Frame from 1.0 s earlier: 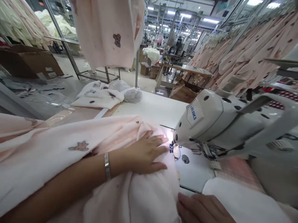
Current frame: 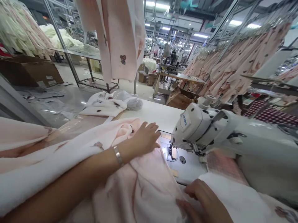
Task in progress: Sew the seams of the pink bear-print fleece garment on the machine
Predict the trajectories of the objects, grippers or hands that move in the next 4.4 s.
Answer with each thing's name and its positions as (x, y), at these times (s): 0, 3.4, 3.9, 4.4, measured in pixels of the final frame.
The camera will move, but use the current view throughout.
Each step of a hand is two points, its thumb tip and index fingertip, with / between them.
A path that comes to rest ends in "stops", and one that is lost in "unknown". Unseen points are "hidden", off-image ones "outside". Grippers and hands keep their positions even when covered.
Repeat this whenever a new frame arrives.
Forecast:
pink bear-print fleece garment: (109, 164) (117, 161) (123, 161) (122, 160)
left hand: (160, 148)/(157, 145) (177, 182)/(175, 158) (174, 169)/(173, 160) (171, 199)/(175, 177)

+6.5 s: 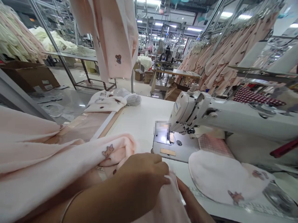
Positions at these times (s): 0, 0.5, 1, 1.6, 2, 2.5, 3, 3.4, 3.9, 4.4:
pink bear-print fleece garment: (95, 164) (96, 167) (120, 156) (120, 150) (124, 146) (122, 151) (122, 150) (125, 146) (126, 144) (130, 143)
left hand: (166, 177)/(163, 184) (159, 171)/(158, 178) (160, 136)/(161, 138) (166, 158)/(168, 147) (167, 157)/(170, 145) (168, 162)/(170, 150) (169, 171)/(170, 156) (169, 160)/(171, 147) (171, 158)/(167, 150) (165, 153)/(166, 153)

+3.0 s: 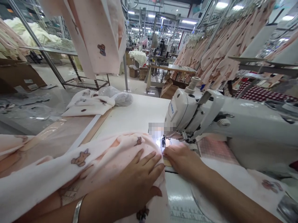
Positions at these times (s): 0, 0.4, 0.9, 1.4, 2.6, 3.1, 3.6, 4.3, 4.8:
pink bear-print fleece garment: (105, 167) (109, 161) (111, 157) (116, 156) (91, 155) (77, 154) (86, 165) (120, 127) (128, 125)
left hand: (165, 192)/(166, 169) (165, 176)/(167, 157) (168, 172)/(162, 161) (160, 166)/(161, 165) (160, 147)/(157, 143) (142, 141)/(145, 138) (148, 150)/(153, 143) (160, 122)/(164, 118) (156, 159)/(157, 160)
right hand: (171, 156)/(167, 156) (180, 150)/(180, 152) (179, 144)/(178, 147) (171, 183)/(167, 179) unknown

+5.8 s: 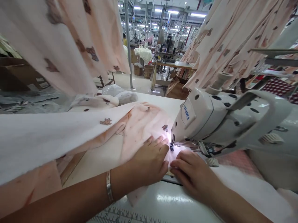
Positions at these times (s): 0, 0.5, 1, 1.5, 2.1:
left hand: (166, 163)/(170, 151) (169, 161)/(170, 150) (169, 162)/(171, 155) (172, 160)/(169, 165) (173, 155)/(170, 157)
right hand: (176, 171)/(173, 171) (177, 168)/(173, 168) (179, 168)/(174, 170) (179, 167)/(174, 168) (185, 155)/(181, 154)

